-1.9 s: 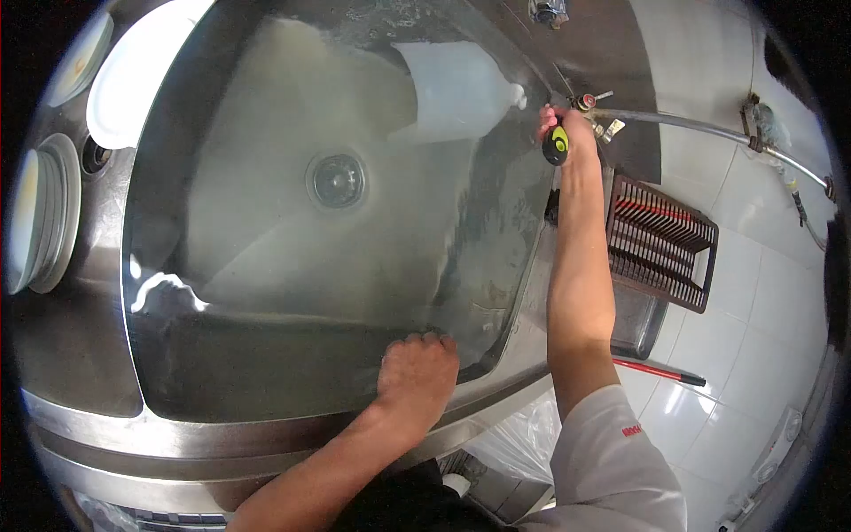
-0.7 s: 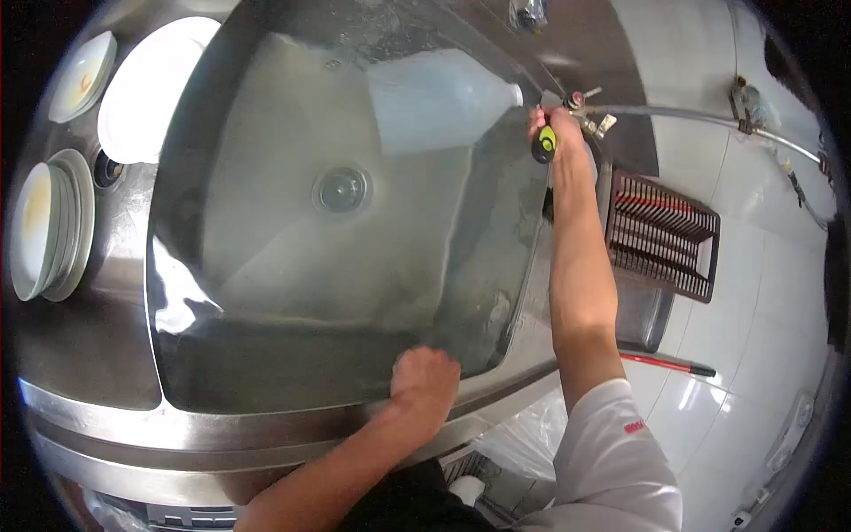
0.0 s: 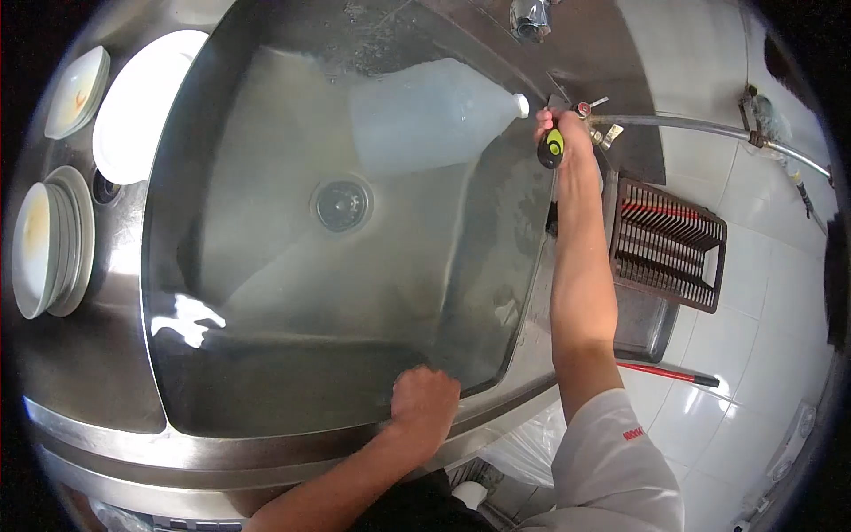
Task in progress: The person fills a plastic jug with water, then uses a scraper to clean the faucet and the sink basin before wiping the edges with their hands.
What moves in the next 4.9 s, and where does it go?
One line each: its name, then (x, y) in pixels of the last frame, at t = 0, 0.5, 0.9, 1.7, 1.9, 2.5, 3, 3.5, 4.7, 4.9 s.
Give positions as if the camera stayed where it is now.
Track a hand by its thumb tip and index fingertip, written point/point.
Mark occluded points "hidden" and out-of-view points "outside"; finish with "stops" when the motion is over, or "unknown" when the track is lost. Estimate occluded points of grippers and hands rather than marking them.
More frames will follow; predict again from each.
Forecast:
metal scraper with black and green handle: (553, 132) (551, 139) (551, 131) (555, 139) (554, 142) (545, 182) (539, 179) (535, 178) (530, 163) (527, 161)
right hand: (550, 113)/(546, 110) (547, 118)/(545, 117) (551, 113)/(548, 110) (549, 120)/(546, 119) (550, 120)/(547, 119) (550, 149)/(556, 149) (538, 151)/(559, 143) (535, 149)/(555, 144) (534, 129)/(555, 131) (529, 129)/(553, 131)

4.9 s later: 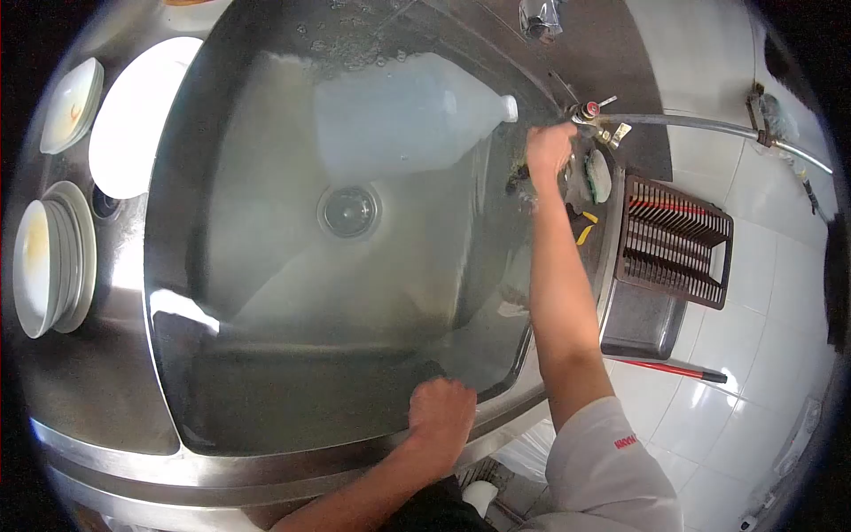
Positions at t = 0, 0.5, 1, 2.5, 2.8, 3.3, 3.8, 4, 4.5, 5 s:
metal scraper with black and green handle: (536, 162) (536, 162) (537, 155) (509, 127) (538, 86) (541, 217) (529, 230) (542, 215) (564, 189) (549, 169)
left hand: (453, 411)/(450, 411) (454, 411)/(450, 410) (454, 412)/(449, 410) (453, 407)/(448, 407) (452, 406)/(449, 405) (440, 387)/(434, 384) (565, 204)/(568, 197) (578, 117)/(580, 98) (561, 102)/(559, 89) (566, 108)/(579, 98)
right hand: (538, 129)/(562, 132) (544, 130)/(564, 132) (544, 122)/(561, 126) (508, 89)/(521, 76) (529, 76)/(548, 72) (547, 168)/(539, 139) (555, 186)/(548, 185) (567, 183)/(563, 176) (591, 157)/(584, 152) (580, 128)/(565, 131)

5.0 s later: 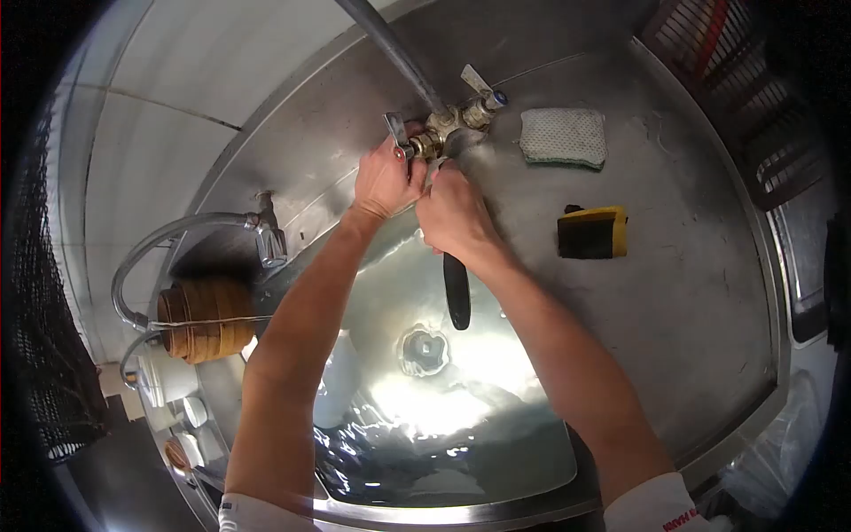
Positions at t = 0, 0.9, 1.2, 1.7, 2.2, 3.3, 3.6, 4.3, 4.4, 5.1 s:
metal scraper with black and green handle: (452, 249) (466, 234) (456, 236) (452, 235) hidden (429, 197) (430, 198) (429, 197) (426, 197) (431, 203)
left hand: (421, 160)/(417, 131) (431, 160)/(420, 135) (427, 160)/(417, 135) (427, 154)/(414, 136) (427, 154)/(416, 140) (424, 152)/(416, 136) (426, 149)/(415, 137) (420, 146)/(414, 135) (421, 144)/(415, 137) (422, 138)/(405, 138)
right hand: (425, 177)/(436, 186) (460, 159)/(457, 163) (432, 171)/(451, 163) (435, 170)/(450, 153) (415, 169)/(437, 149) (419, 159)/(434, 163) (425, 151)/(433, 165) (418, 151)/(424, 153) stops

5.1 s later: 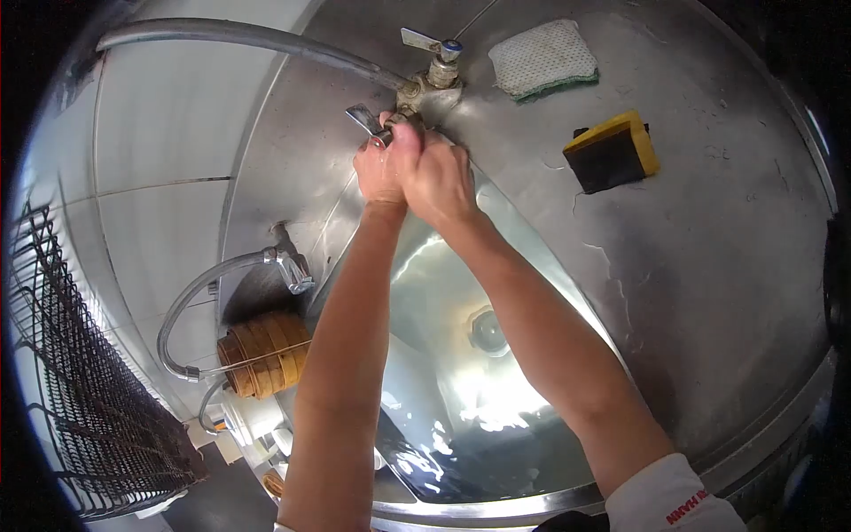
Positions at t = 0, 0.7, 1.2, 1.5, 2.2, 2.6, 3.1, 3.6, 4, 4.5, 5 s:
metal scraper with black and green handle: (431, 180) (433, 193) (436, 195) (434, 186) (433, 197) (442, 201) (431, 179) (455, 210) (449, 186) (473, 206) (471, 195)
left hand: (401, 119)/(389, 125) (405, 119)/(397, 128) (404, 119)/(398, 129) (406, 124)/(396, 129) (405, 129)/(389, 127) (407, 132)/(393, 127) (385, 120)/(388, 138) (394, 117)/(390, 134) (383, 119)/(388, 139) (398, 127)/(389, 131) (408, 133)/(393, 119)
right hand: (396, 127)/(406, 134) (398, 124)/(400, 135) (397, 119)/(401, 138) (402, 132)/(395, 131) (399, 128)/(397, 133) (395, 130)/(408, 150) (387, 127)/(416, 161) (391, 117)/(418, 148) (379, 126)/(412, 151) (397, 127)/(440, 137) (417, 132)/(433, 114)

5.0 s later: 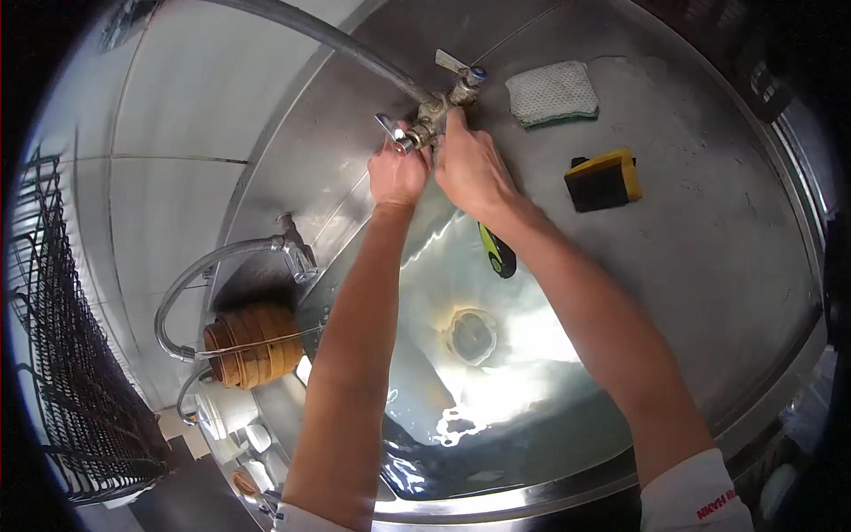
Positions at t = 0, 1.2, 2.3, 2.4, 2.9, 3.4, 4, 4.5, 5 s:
metal scraper with black and green handle: (479, 206) (496, 191) (465, 203) (460, 201) (458, 203) (456, 205) (456, 200) (455, 202) (480, 190)
right hand: (438, 145)/(453, 130) (448, 134)/(453, 133) (435, 144)/(445, 136) (432, 138)/(444, 132) (427, 144)/(438, 134) (431, 145)/(442, 139) (429, 148)/(439, 136) (428, 143)/(438, 131) (434, 140)/(438, 120)

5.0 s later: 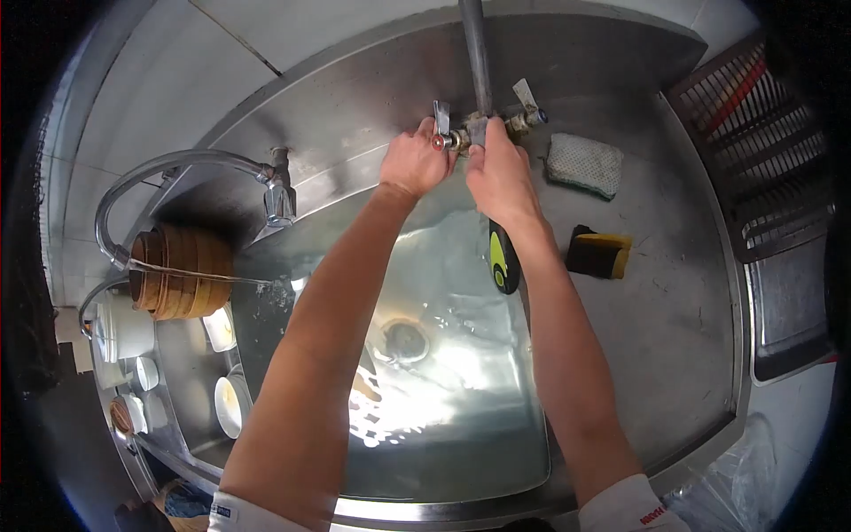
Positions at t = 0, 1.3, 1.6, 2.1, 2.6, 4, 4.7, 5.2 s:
metal scraper with black and green handle: (493, 215) (455, 319) (449, 259) (499, 214) (443, 215) (449, 211) stops
right hand: (477, 152)/(489, 137) (450, 250)/(452, 240) (463, 207)/(461, 196) (492, 159)/(496, 151) (463, 157)/(475, 157) (464, 157)/(480, 154) (478, 157)/(474, 164) (469, 158)/(481, 157)

